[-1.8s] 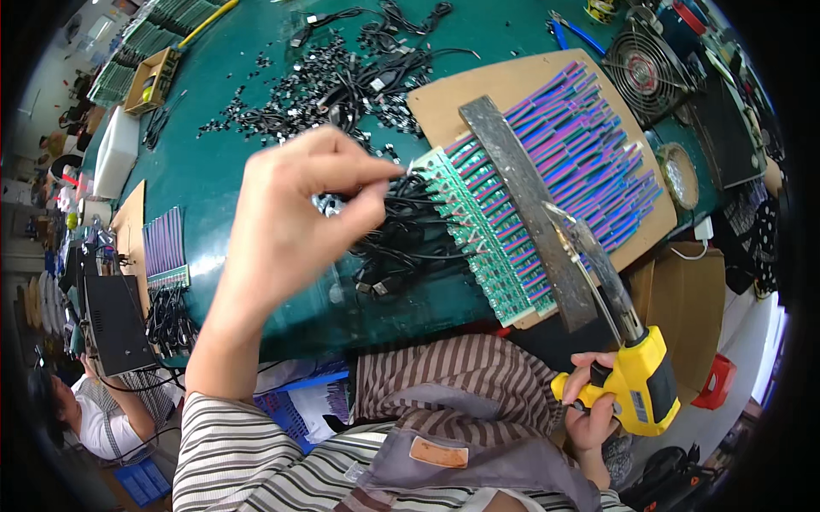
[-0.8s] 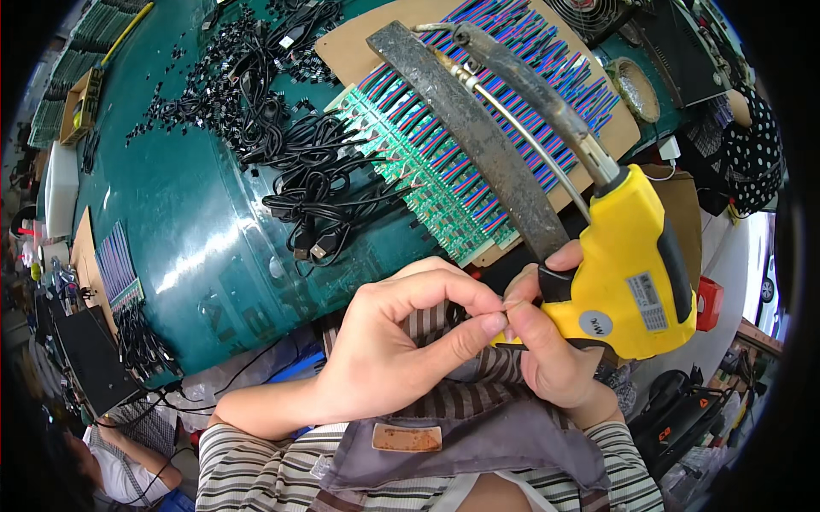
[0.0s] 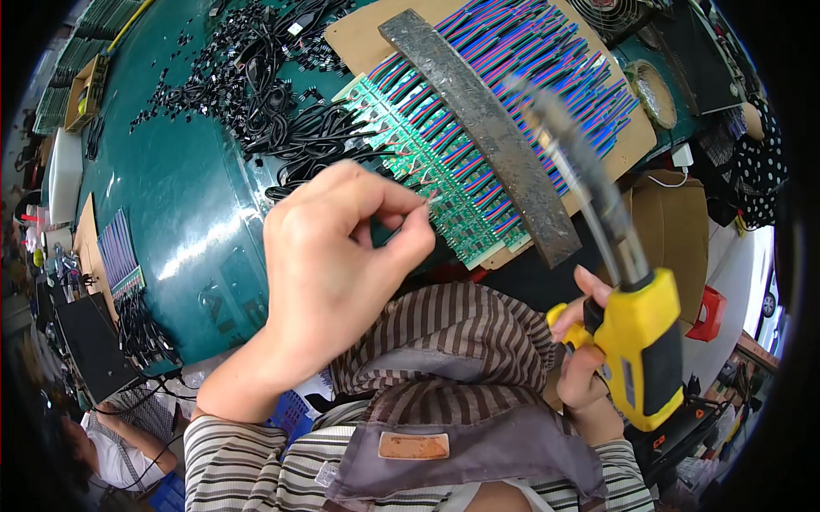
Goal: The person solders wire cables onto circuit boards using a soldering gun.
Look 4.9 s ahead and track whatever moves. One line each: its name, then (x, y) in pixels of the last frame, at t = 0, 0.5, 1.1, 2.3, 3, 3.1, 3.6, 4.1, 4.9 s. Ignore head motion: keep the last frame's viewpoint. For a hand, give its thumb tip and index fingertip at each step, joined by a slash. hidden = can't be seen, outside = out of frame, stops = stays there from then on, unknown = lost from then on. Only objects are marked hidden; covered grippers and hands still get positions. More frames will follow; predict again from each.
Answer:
yellow soldering gun: (637, 320) (596, 333) (616, 336) (611, 334) (595, 345) (598, 346) (621, 330) (623, 320) (641, 263)
coiled black USB cable: (382, 230) (275, 193) (274, 192) (277, 197) (276, 195) (276, 195) (274, 194) (327, 235) (327, 235)
left hand: (405, 214)/(407, 208) (410, 203)/(403, 198) (410, 200)/(404, 197) (395, 198)/(421, 181) (388, 217)/(427, 195) unknown
right hand: (578, 352)/(582, 291) (548, 360)/(553, 338) (559, 366)/(560, 338) (576, 361)/(563, 344) (548, 373)/(554, 351) (554, 373)/(557, 353) (584, 376)/(577, 316) (598, 357)/(587, 306) (546, 357)/(579, 273)

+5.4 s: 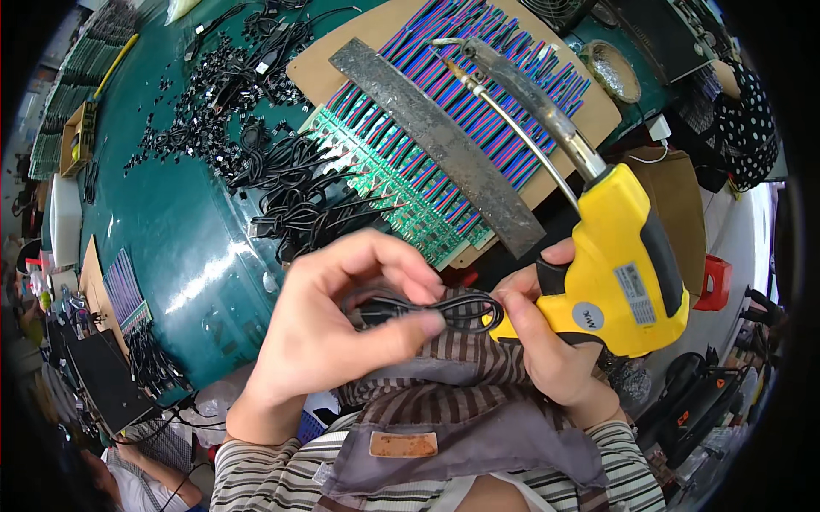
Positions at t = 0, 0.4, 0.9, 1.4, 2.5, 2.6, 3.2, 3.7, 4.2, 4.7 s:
yellow soldering gun: (615, 233) (604, 232) (619, 237) (597, 248) (602, 347) (597, 344) (593, 343) (595, 342) (596, 338) (610, 344)
coiled black USB cable: (429, 311) (443, 307) (438, 316) (443, 319) (368, 238) (365, 238) (367, 238) (363, 219) stops
left hand: (429, 329)/(421, 271) (470, 322)/(467, 286) (460, 315)/(459, 294) (450, 320)/(452, 303) (384, 216)/(379, 211) (386, 215)/(381, 210) (384, 220)/(383, 210) (382, 233)/(395, 209) stops
right hand: (508, 306)/(538, 245) (491, 309)/(508, 267) (502, 302)/(531, 246) (487, 310)/(502, 269) (550, 379)/(551, 351) (543, 380)/(546, 354) (538, 371)/(541, 349) (542, 377)/(546, 351) (543, 371)/(547, 347) (557, 376)/(559, 348)

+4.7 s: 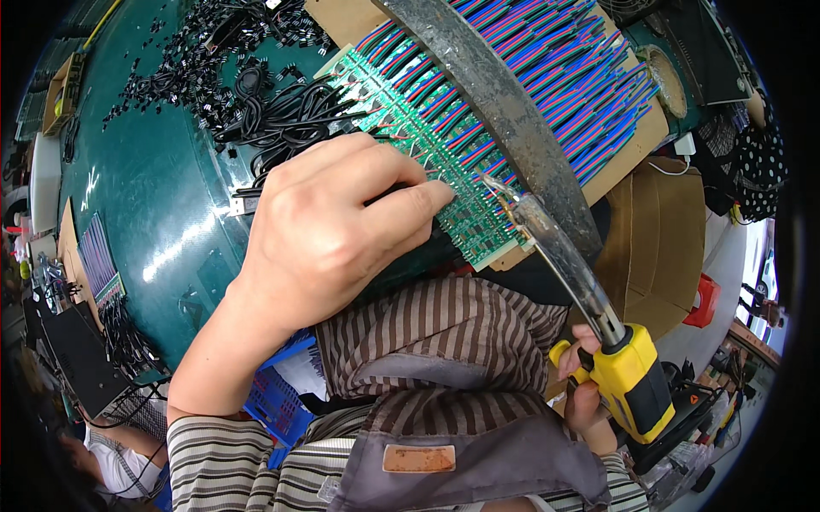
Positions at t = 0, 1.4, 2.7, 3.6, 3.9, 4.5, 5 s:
yellow soldering gun: (624, 361) (672, 333) (668, 207) (742, 259) (747, 265) (720, 256) (712, 255)
coiled black USB cable: (384, 195) hidden hidden (354, 277) stops
coiled black USB cable: hidden hidden hidden (251, 21) (247, 11) hidden (315, 185)
left hand: (411, 221)/(438, 190) (410, 238)/(437, 204) (379, 188)/(349, 178) (261, 5)/outside (257, 12)/outside unknown
right hand: (568, 386)/(572, 356) (638, 365)/(627, 303) (666, 229)/(660, 200) (721, 285)/(712, 240) (724, 299)/(714, 250) (683, 331)/(671, 249) (669, 323)/(660, 249)

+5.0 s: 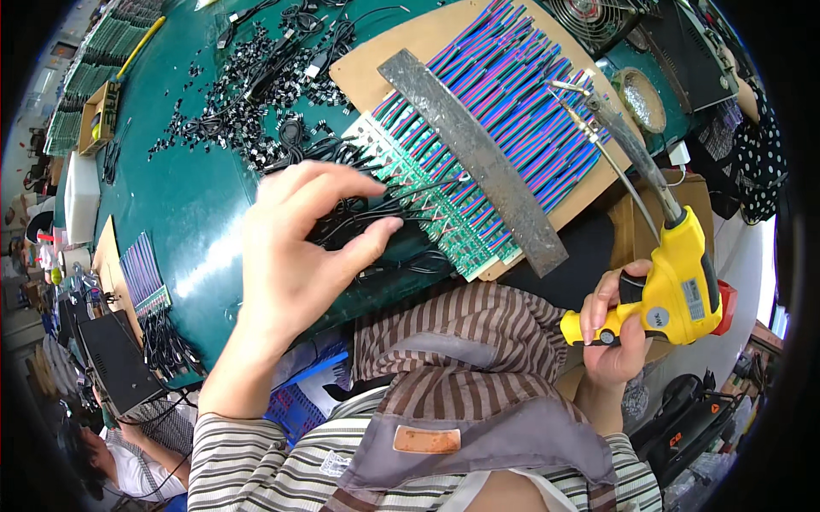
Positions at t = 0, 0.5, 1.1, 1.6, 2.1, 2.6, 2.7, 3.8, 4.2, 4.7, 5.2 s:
yellow soldering gun: (676, 256) (640, 280) (594, 209) (623, 217) (589, 232) (582, 230) (584, 242) (597, 365) (617, 365) (608, 372) (602, 368)
coiled black USB cable: (348, 220) (379, 227) (407, 283) (467, 292) (421, 306) (412, 300) (416, 304) (416, 247) (415, 243) (420, 254) (422, 259)
left hand: (378, 224)/(369, 187) (426, 209)/(443, 186) (439, 293)/(464, 279) (427, 301)/(443, 286) (459, 306)/(455, 295) (457, 286)/(449, 278) (459, 286)/(452, 281) (437, 238)/(427, 237) (435, 235)/(426, 233) (445, 246)/(432, 245) (444, 242)/(428, 244)
right hand: (636, 318)/(630, 257) (579, 340)/(590, 282) (489, 304)/(504, 248) (518, 274)/(544, 230) (488, 304)/(515, 247) (489, 299)/(499, 267) (491, 308)/(518, 255) (549, 394)/(556, 371) (567, 387)/(562, 374) (564, 395)/(560, 378) (555, 397)/(556, 374)

